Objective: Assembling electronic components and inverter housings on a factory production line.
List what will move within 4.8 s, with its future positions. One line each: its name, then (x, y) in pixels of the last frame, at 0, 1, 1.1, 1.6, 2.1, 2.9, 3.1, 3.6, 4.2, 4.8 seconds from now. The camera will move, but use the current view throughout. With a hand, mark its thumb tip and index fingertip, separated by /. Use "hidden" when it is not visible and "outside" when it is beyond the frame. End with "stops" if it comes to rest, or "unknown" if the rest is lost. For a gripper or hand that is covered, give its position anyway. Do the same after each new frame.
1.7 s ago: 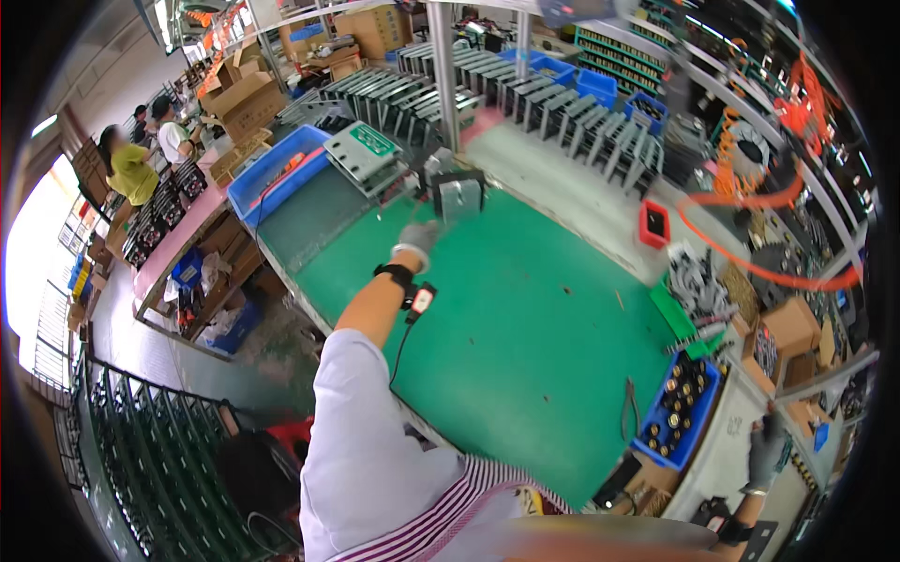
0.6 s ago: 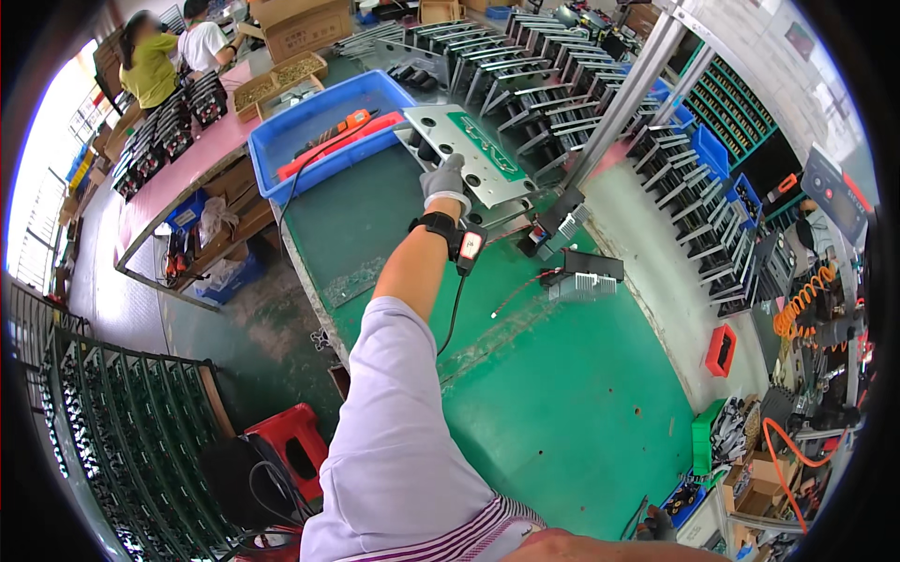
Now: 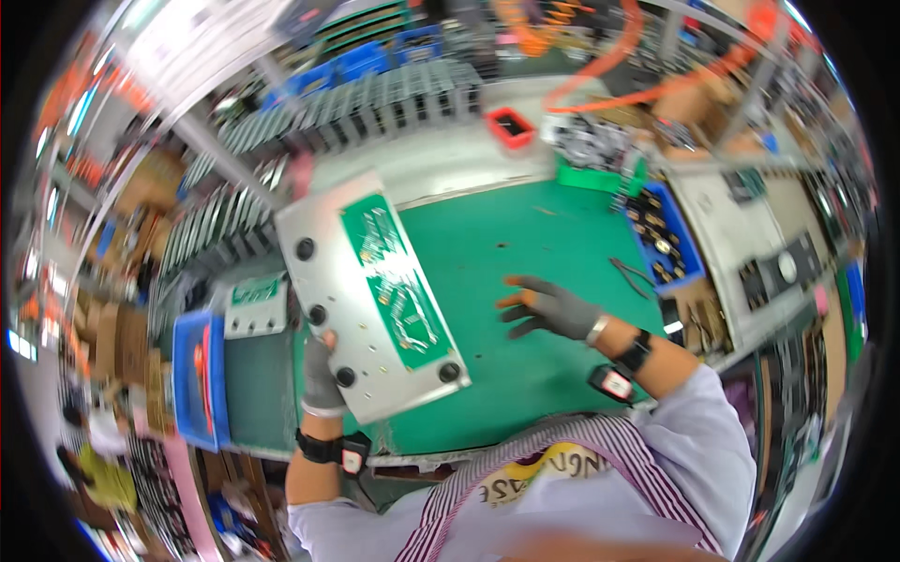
silver metal plate with green circuit board: (371, 295) (716, 191) (709, 188) (706, 183) (712, 186) stops
black inverter housing with circuit board and heatsink: (345, 258) (345, 258) (345, 258) (345, 258) (345, 258) (345, 258) (342, 244) (389, 263) (470, 284) (626, 243)
black inverter housing with circuit board and heatsink: hidden hidden hidden hidden hidden (304, 261) (306, 257) (320, 271) (386, 329) (536, 294)
left hand: (332, 337)/(347, 312) (623, 294)/(615, 300) (621, 304)/(612, 307) (631, 320)/(626, 321) (606, 329)/(599, 331) (288, 278)/(284, 282) (295, 271)/(300, 272) (312, 284)/(313, 286) (427, 342)/(417, 348) (520, 293)/(520, 307)
right hand: (525, 294)/(512, 284) (711, 203)/(704, 200) (707, 202)/(701, 200) (708, 193)/(700, 198) (711, 184)/(707, 189) (434, 225)/(426, 218) (335, 271)/(327, 265) (409, 282)/(402, 280) (509, 283)/(518, 276) (663, 242)/(656, 229)

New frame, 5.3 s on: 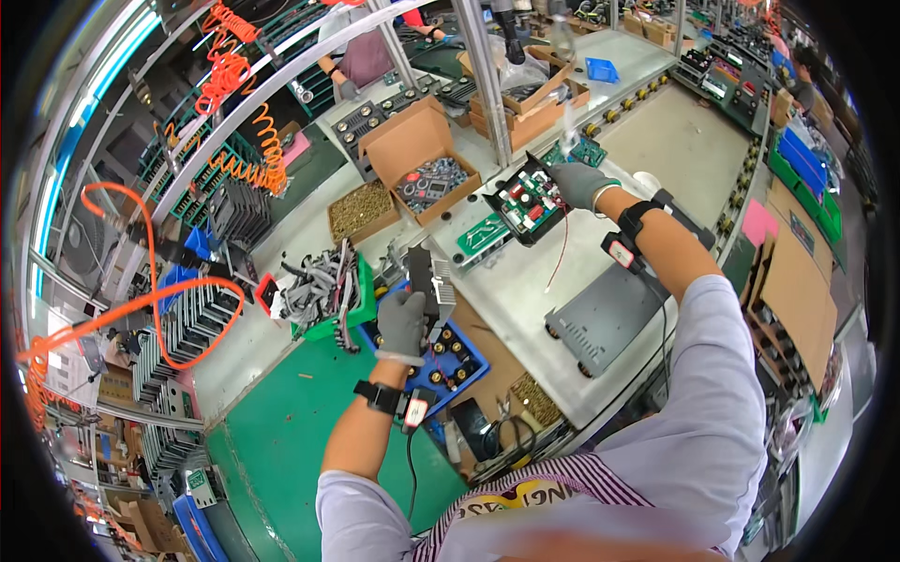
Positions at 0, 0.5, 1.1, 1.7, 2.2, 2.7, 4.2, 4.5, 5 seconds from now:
black inverter housing with circuit board and heatsink: (529, 200) (500, 197) (510, 192) stops
black inverter housing with circuit board and heatsink: (429, 285) (442, 226) (462, 223) stops
brown cardboard sheet: (799, 302) (799, 302) (799, 302) (799, 302) (798, 303) (831, 254) (799, 243) stops
aluminium module with small green circuit board: hidden hidden hidden hidden hidden (776, 302) (762, 275) (674, 264) (480, 320)
aluminium module with small green circuit board: hidden hidden hidden hidden hidden (791, 312) (784, 305) (770, 291) (550, 256)
left hand: (418, 294)/(425, 305) (479, 214)/(468, 224) (483, 256)/(479, 262) (494, 392)/(493, 396) (544, 430)/(532, 430) (566, 434)/(554, 433) (753, 265)/(748, 272) (643, 284)/(645, 262) (483, 341)/(486, 327)
right hand: (565, 195)/(561, 185) (538, 184)/(536, 182) (540, 169)/(540, 168) (741, 315)/(738, 305) (795, 353)/(798, 335) (853, 286)/(854, 280) (778, 302)/(775, 308) (773, 299)/(758, 286) (562, 267)/(567, 250)

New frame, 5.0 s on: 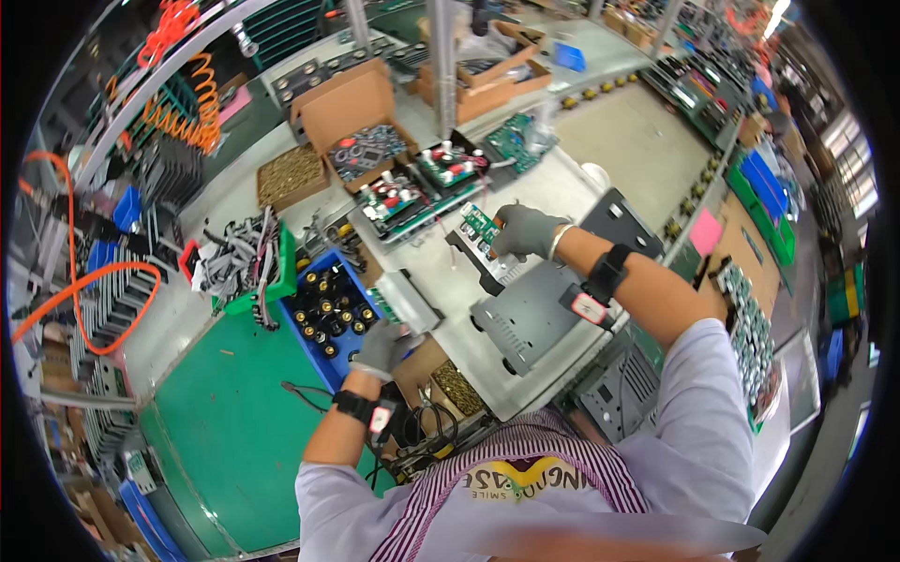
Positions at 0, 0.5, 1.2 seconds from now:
aluminium module with small green circuit board: (402, 303) (409, 279) (434, 260)
aluminium module with small green circuit board: (482, 244) (438, 242) (446, 238)
left hand: (405, 326)/(409, 309) (417, 300)/(420, 291) (440, 285)/(420, 273)
right hand: (495, 257)/(502, 237) (458, 249)/(461, 236) (466, 255)/(462, 244)

